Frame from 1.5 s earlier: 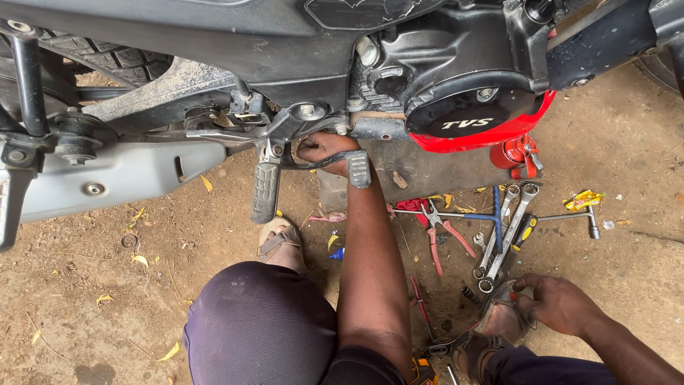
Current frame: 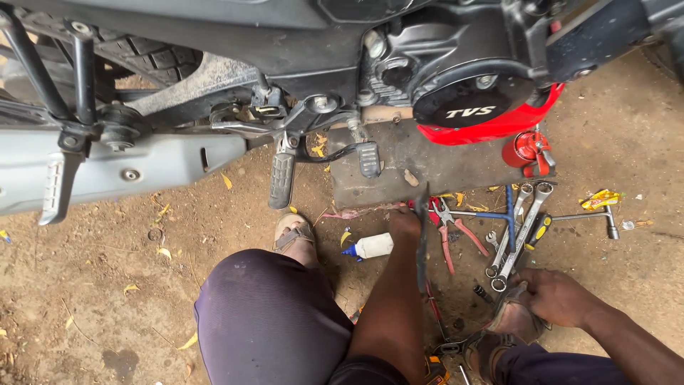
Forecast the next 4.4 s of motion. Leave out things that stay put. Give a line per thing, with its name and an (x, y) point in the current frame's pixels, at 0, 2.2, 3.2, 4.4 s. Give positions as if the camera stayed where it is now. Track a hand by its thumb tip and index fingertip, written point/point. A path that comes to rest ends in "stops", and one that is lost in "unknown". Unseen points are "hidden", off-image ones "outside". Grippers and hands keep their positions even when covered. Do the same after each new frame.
grey metal exhaust heat shield: (422, 237) (431, 269) stops
red oil can: (527, 151) (527, 151) (500, 189) (429, 213)
left hand: (401, 202)/(403, 208) (509, 237)/(506, 226) (362, 158)/(352, 157) (346, 155)/(339, 159)

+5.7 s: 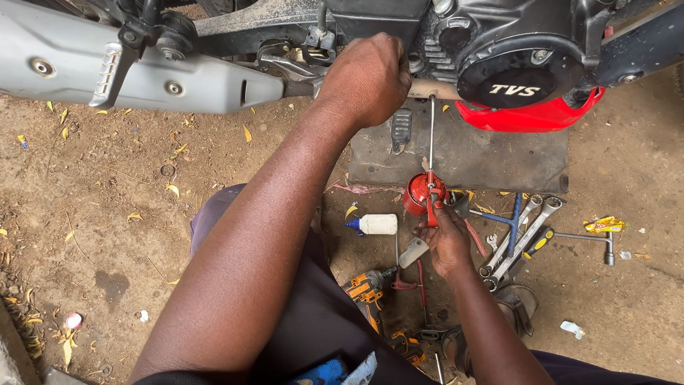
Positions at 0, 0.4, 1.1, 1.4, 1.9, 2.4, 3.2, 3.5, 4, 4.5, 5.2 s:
red oil can: (425, 195) (425, 196) (408, 217) (386, 202) (376, 186) (368, 188) (380, 185) (373, 207) (504, 210) (516, 169) (511, 171)
left hand: (401, 72)/(396, 76) (400, 74)/(395, 78) (410, 57)/(400, 57) (406, 54)/(400, 58) (401, 56)/(393, 62) (400, 60)/(393, 62) (401, 53)/(393, 55) (403, 54)/(395, 57) (440, 75)/(437, 69) (430, 101)/(427, 108) (535, 60)/(534, 66)
right hand: (439, 205)/(429, 204) (439, 205)/(428, 205) (424, 220)/(414, 225) (399, 208)/(389, 215) (388, 192)/(380, 200) (376, 194)/(367, 200) (386, 187)/(378, 197) (386, 201)/(377, 211) (511, 202)/(494, 208) (527, 174)/(515, 177) (369, 310)/(364, 294)

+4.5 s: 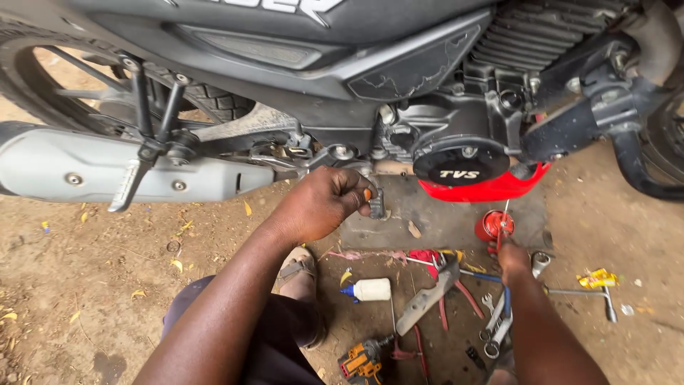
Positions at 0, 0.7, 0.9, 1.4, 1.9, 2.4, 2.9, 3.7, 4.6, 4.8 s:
blue cloth rag: hidden hidden hidden (370, 304) (330, 295) (359, 290) (375, 289) (405, 277) outside outside
left hand: (367, 197)/(369, 200) (420, 176)/(426, 176) (412, 165)/(419, 168) (392, 284)/(401, 284) (362, 257)/(363, 264) (390, 256)/(392, 252) (387, 247)/(383, 244) (412, 270)/(399, 252) (317, 170)/(327, 168) (324, 175)/(335, 170)
right hand: (503, 234)/(494, 236) outside/(330, 372) (380, 343)/(377, 333) (410, 284)/(412, 274) (370, 280)/(379, 276) (402, 254)/(394, 250) (391, 263)/(388, 259) (421, 255)/(417, 243) outside/(272, 356) outside/(275, 361)

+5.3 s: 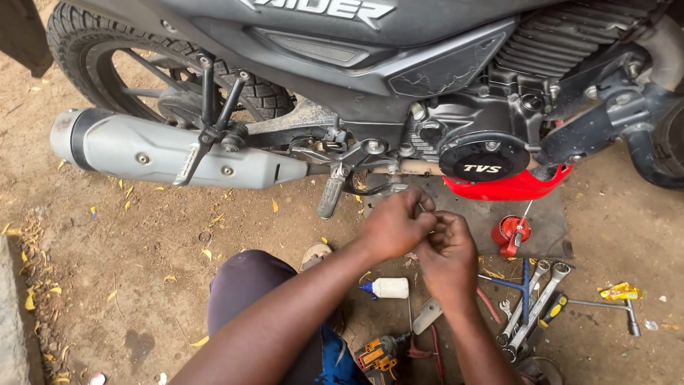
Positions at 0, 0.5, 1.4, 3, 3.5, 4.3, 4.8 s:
grey metal exhaust heat shield: (430, 313) (430, 313) (430, 313) (430, 194) (452, 220) (446, 201) (429, 223)
blue cloth rag: (337, 360) (337, 360) (337, 360) hidden (521, 295) (445, 246) (419, 306)
left hand: (429, 215)/(426, 205) (433, 211)/(425, 209) (406, 188)/(404, 193) (448, 127)/(481, 154) (456, 153)/(493, 189) (440, 157)/(460, 196) (438, 158)/(450, 184)
right hand: (416, 231)/(427, 217) (437, 226)/(439, 217) (432, 318)/(440, 326) unknown

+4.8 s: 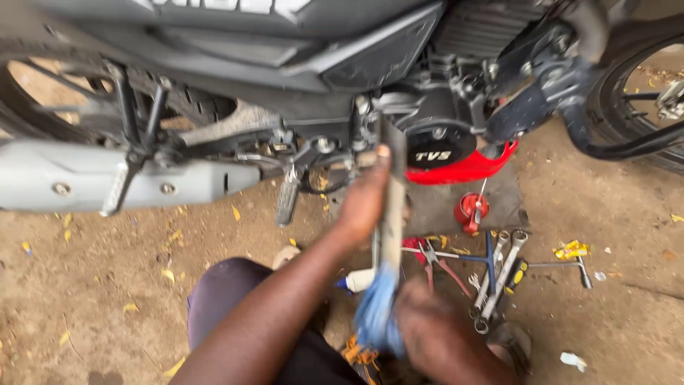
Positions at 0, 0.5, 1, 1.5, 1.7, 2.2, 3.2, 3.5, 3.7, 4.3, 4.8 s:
grey metal exhaust heat shield: (392, 209) (389, 261) (385, 282) (389, 279) (388, 278) (397, 269) (408, 233) (429, 271) (420, 252) (410, 284) (402, 286)
blue cloth rag: (378, 312) (540, 236) (497, 258) (526, 222) (578, 214) (455, 283) (394, 316) (459, 272) (378, 323) (447, 337) (589, 241)
left hand: (380, 155)/(397, 178) (429, 202)/(444, 227) (452, 240)/(458, 273) (444, 239)/(451, 277) (447, 229)/(459, 265) (457, 223)/(458, 235) (446, 177)/(416, 212) (464, 201)/(467, 233) (452, 208)/(446, 235) (459, 230)/(460, 253) (470, 252)/(467, 267)
right hand: (413, 306)/(404, 296) (537, 234)/(533, 211) (474, 256)/(473, 238) (486, 231)/(495, 222) (514, 221)/(543, 193) (439, 288)/(442, 273) (407, 306)/(406, 289) (463, 246)/(470, 228) (379, 333)/(379, 323) (447, 274)/(456, 254) (607, 201)/(592, 203)

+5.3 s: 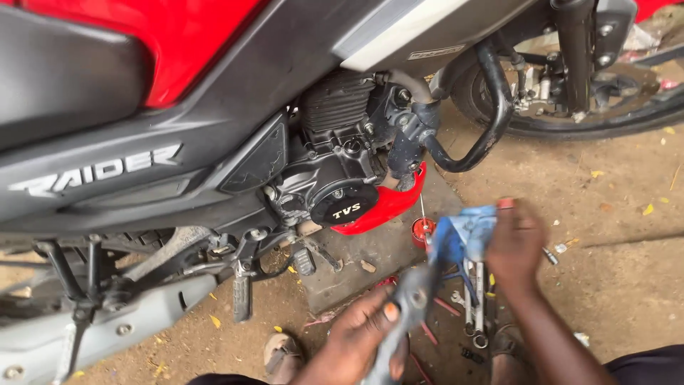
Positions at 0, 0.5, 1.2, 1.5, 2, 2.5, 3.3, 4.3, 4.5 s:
grey metal exhaust heat shield: (399, 326) (406, 330) (333, 282) (350, 290) (372, 285) (397, 290) (331, 239) (327, 232) (327, 230)
left hand: (394, 306)/(413, 308) (400, 299)/(415, 296) (316, 234)/(329, 235) (329, 247)/(340, 247) (339, 265)/(341, 274) (357, 285)/(349, 291) (292, 253)/(299, 248) (303, 246)/(308, 248) (303, 247)/(308, 246)
right hand: (504, 212)/(495, 235) (459, 212)/(473, 205) outside outside (417, 339)/(401, 325) (435, 315)/(430, 308) (357, 242)/(357, 230) (353, 231)/(360, 226) (351, 232)/(355, 230)

